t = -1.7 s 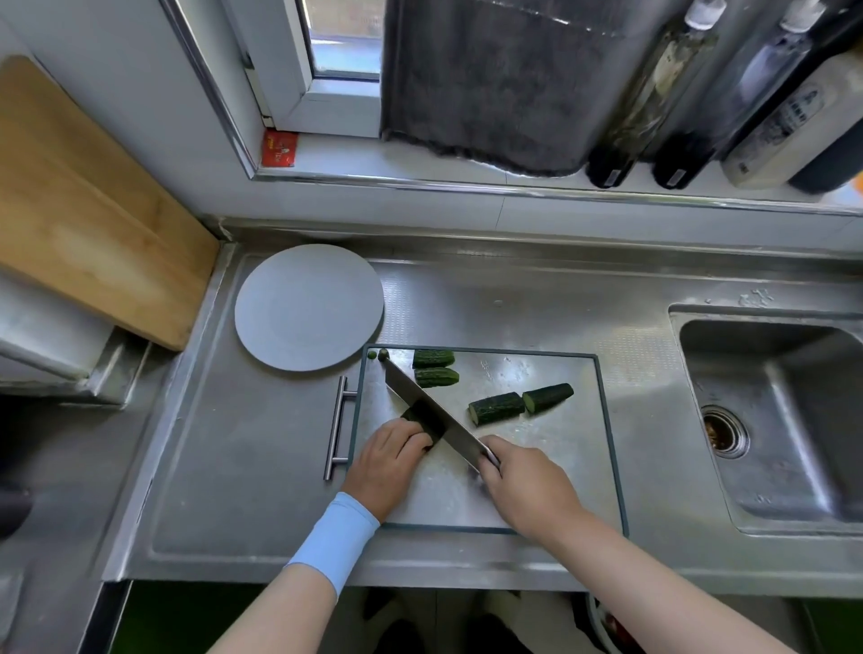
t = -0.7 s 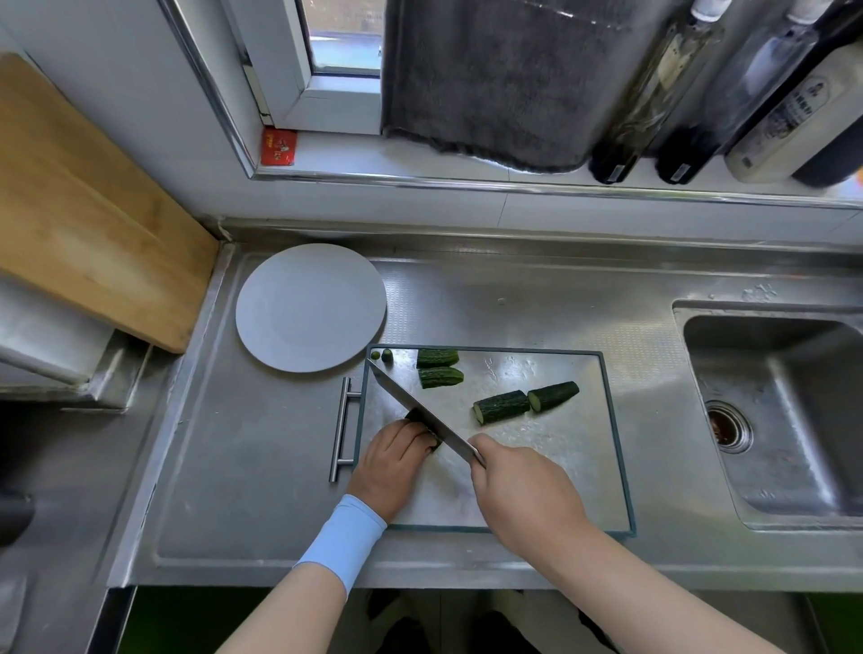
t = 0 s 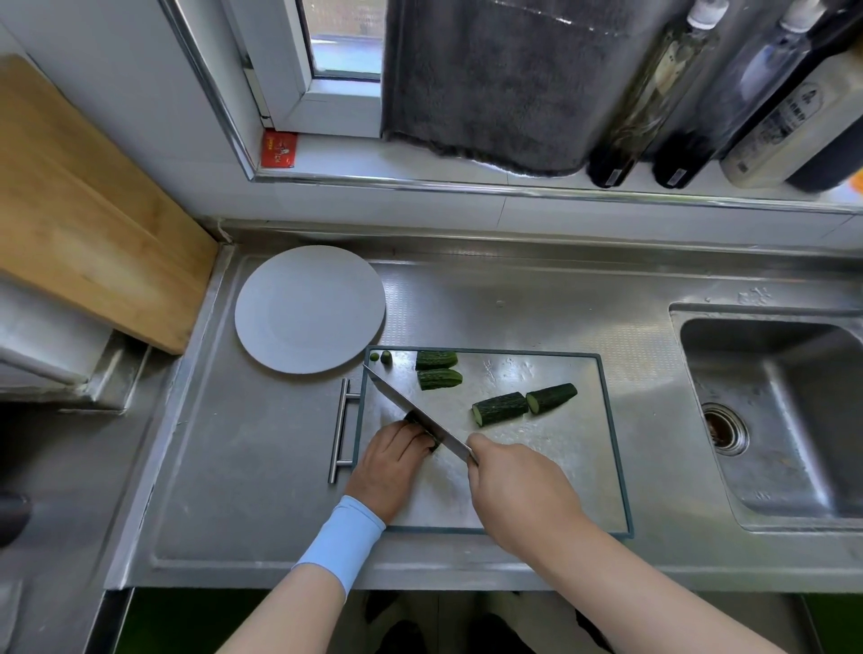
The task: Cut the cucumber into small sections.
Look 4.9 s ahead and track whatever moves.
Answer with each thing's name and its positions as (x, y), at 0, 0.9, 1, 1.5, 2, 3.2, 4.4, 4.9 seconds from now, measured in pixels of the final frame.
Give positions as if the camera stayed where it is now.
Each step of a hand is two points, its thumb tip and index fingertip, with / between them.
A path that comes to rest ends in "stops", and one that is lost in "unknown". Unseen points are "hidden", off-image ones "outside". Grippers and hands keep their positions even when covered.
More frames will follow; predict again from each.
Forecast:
steel kitchen knife: (421, 415) (415, 411) (414, 411) (416, 412) (418, 416) (491, 360) (533, 321) (528, 322)
cucumber section: (422, 427) (424, 430) (423, 429) (424, 429) (423, 431) (420, 413) hidden (455, 374)
cucumber half piece: hidden hidden hidden hidden hidden (461, 416) (489, 355) (486, 367)
left hand: (423, 448)/(429, 434) (426, 444)/(431, 430) (424, 444)/(430, 430) (422, 450)/(429, 433) (421, 450)/(427, 434) (418, 423)/(423, 397) (485, 360)/(488, 351) (447, 361)/(463, 356)
right hand: (478, 454)/(480, 467) (486, 454)/(475, 454) (483, 451)/(474, 452) (484, 450)/(477, 454) (469, 449)/(476, 463) (536, 399)/(529, 409) (567, 370)/(570, 394) (560, 367)/(557, 385)

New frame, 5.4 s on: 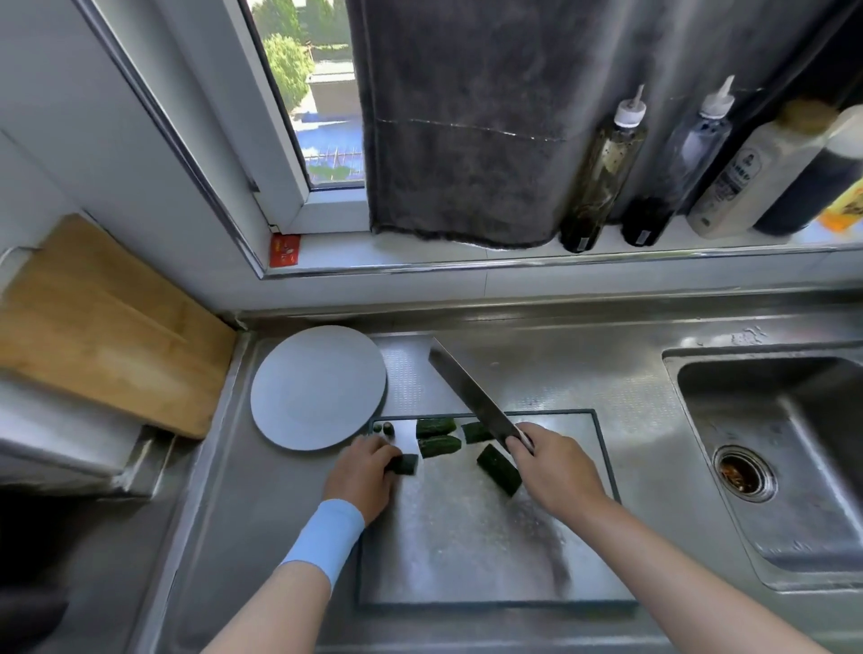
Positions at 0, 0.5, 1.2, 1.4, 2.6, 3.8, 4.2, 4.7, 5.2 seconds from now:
steel kitchen knife: (476, 398) (503, 399) (502, 439) (482, 475) (478, 484) (451, 499) (432, 501) stops
cucumber section: (499, 469) (500, 468) (454, 501) (449, 513) stops
left hand: (386, 482)/(396, 463) (470, 471)/(486, 454) (458, 514)/(463, 496) (454, 533)/(456, 507) (412, 532)/(439, 501) (442, 533)/(449, 517) stops
right hand: (514, 435)/(512, 451) (544, 443)/(540, 462) (549, 483)/(548, 502) (532, 513)/(531, 534) (527, 517)/(528, 534) (505, 525)/(503, 538) (492, 534)/(484, 534) (496, 527)/(500, 545) (493, 528)/(500, 545)

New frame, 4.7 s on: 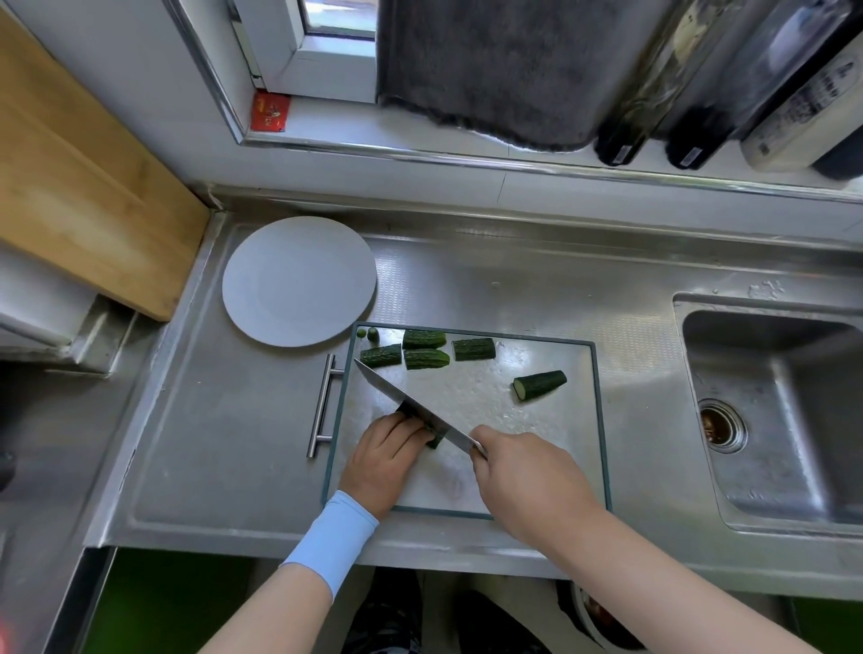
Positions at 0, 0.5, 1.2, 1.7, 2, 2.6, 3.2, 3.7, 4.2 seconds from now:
steel kitchen knife: (418, 409) (416, 408) (413, 406) (405, 404) (405, 406) (406, 401) (454, 366) (504, 325) (549, 316)
cucumber section: (423, 425) (422, 425) (420, 426) (418, 425) (415, 427) (419, 424) (420, 417) (458, 399) (489, 383)
left hand: (417, 444)/(425, 430) (418, 443)/(425, 430) (416, 442)/(426, 428) (416, 442)/(426, 428) (415, 440)/(425, 430) (417, 441)/(427, 428) (420, 429)/(428, 401) (453, 398)/(467, 375) (481, 391)/(493, 360)
right hand: (481, 442)/(481, 459) (478, 442)/(482, 460) (472, 436)/(474, 448) (466, 433)/(469, 445) (462, 440)/(469, 453) (457, 435)/(467, 449) (503, 401)/(510, 409) (545, 371)/(554, 388) (588, 361)/(595, 378)

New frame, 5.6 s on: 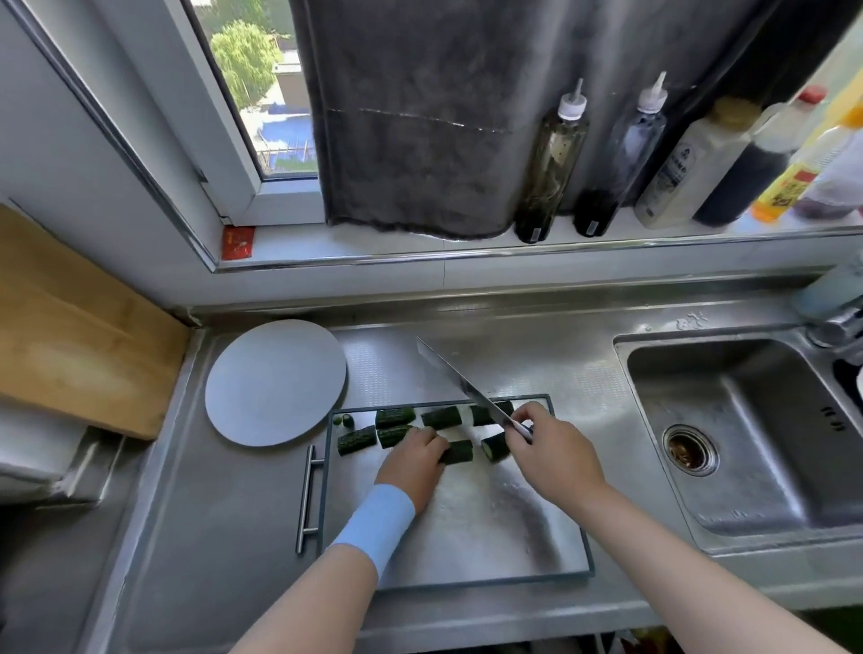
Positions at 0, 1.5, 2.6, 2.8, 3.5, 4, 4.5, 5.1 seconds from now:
steel kitchen knife: (473, 392) (401, 469) (382, 478) (372, 486) stops
tapered cucumber section: (498, 446) (387, 502) stops
left hand: (442, 456)/(446, 440) (372, 521)/(386, 504) (385, 509)/(392, 496) stops
right hand: (512, 425)/(513, 427) (454, 484)/(452, 494) (435, 494)/(429, 501) (429, 501)/(427, 508) (429, 492)/(438, 509) (426, 494)/(435, 509) (426, 496)/(435, 511) (421, 501)/(430, 512)

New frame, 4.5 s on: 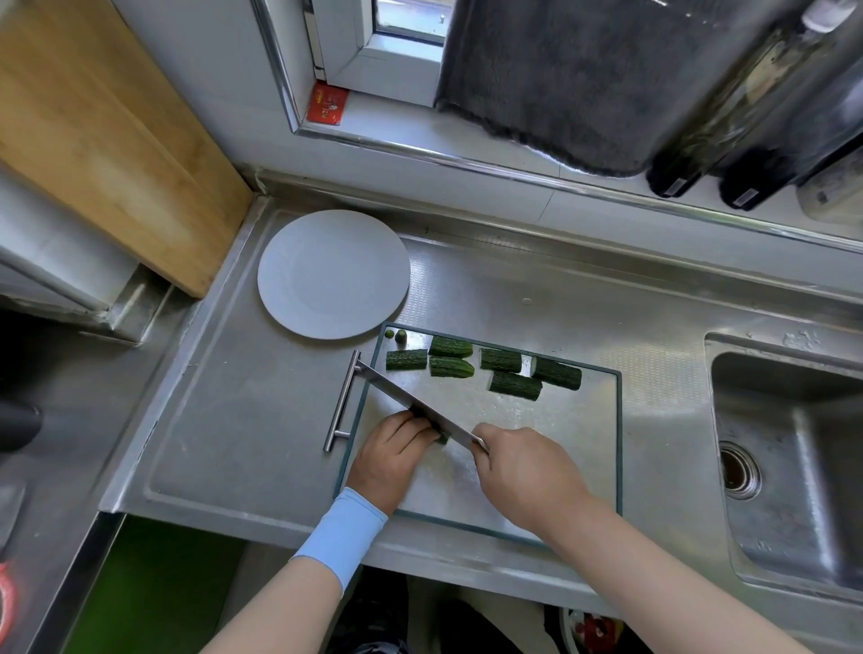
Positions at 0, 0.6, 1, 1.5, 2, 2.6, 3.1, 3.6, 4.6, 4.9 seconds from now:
steel kitchen knife: (421, 407) (419, 407) (427, 413) (477, 378) (496, 407) (472, 439) (545, 387) (566, 385) (594, 377) (557, 367)
cucumber section: (515, 386) (515, 386) (515, 386) (515, 386) (515, 386) (515, 386) (515, 386) (515, 386) (518, 410) (424, 411)
tapered cucumber section: (430, 423) (430, 425) (431, 425) (432, 420) (416, 389) (416, 389) (416, 389) (428, 390) (403, 380) (403, 380)
tapered cucumber half piece: hidden hidden hidden hidden (456, 383) (460, 388) (454, 435) (474, 455) stops
left hand: (423, 434)/(433, 425) (423, 434)/(432, 427) (420, 436)/(432, 428) (419, 429)/(433, 413) (356, 328)/(371, 322) (451, 393)/(453, 379) (448, 445)/(451, 423) (423, 409)/(429, 392) (496, 422)/(515, 403) (406, 428)/(423, 405)
right hand: (479, 439)/(484, 456) (469, 441)/(473, 454) (483, 451)/(483, 462) (517, 417)/(520, 446) (556, 451)/(536, 419) (545, 473)/(523, 446) (592, 446)/(593, 469) (603, 447)/(599, 475) (626, 437)/(618, 462) (588, 423)/(585, 451)

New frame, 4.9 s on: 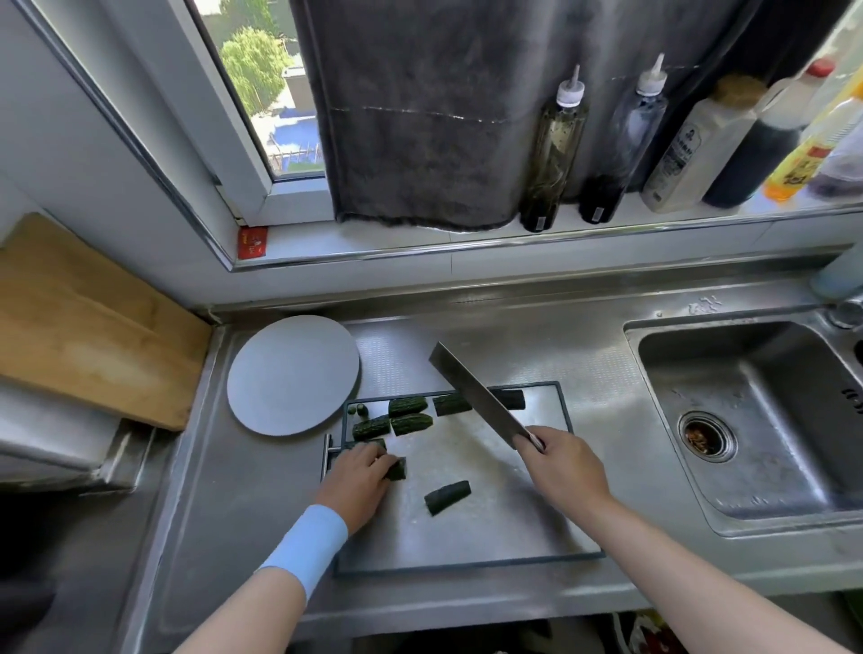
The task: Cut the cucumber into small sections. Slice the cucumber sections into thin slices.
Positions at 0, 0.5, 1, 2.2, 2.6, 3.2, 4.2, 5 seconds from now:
steel kitchen knife: (481, 396) (519, 376) (479, 382) (527, 375) (508, 387) (482, 404) (501, 441) (505, 438)
cucumber section: (392, 469) (361, 470) stops
cucumber half piece: (452, 403) (459, 400) (406, 486) (362, 492) stops
cucumber half piece: (508, 399) (508, 399) (508, 399) (508, 398) (450, 446) (409, 445) stops
tapered cucumber half piece: (448, 496) (448, 496) (448, 496) (448, 496) (448, 496) (453, 495) (490, 458) (496, 455)
left hand: (384, 490)/(394, 465) (455, 402)/(461, 380) (398, 491)/(404, 473) (489, 411)/(496, 384) (431, 468)/(439, 443) (449, 507)/(451, 484) (491, 472)/(496, 461) (499, 453)/(508, 442)
right hand: (521, 436)/(523, 460) (553, 421)/(557, 451) (518, 421)/(524, 450) (564, 420)/(563, 448) (543, 432)/(547, 458) (519, 442)/(526, 471) (541, 475)/(530, 470) (551, 480)/(540, 471)

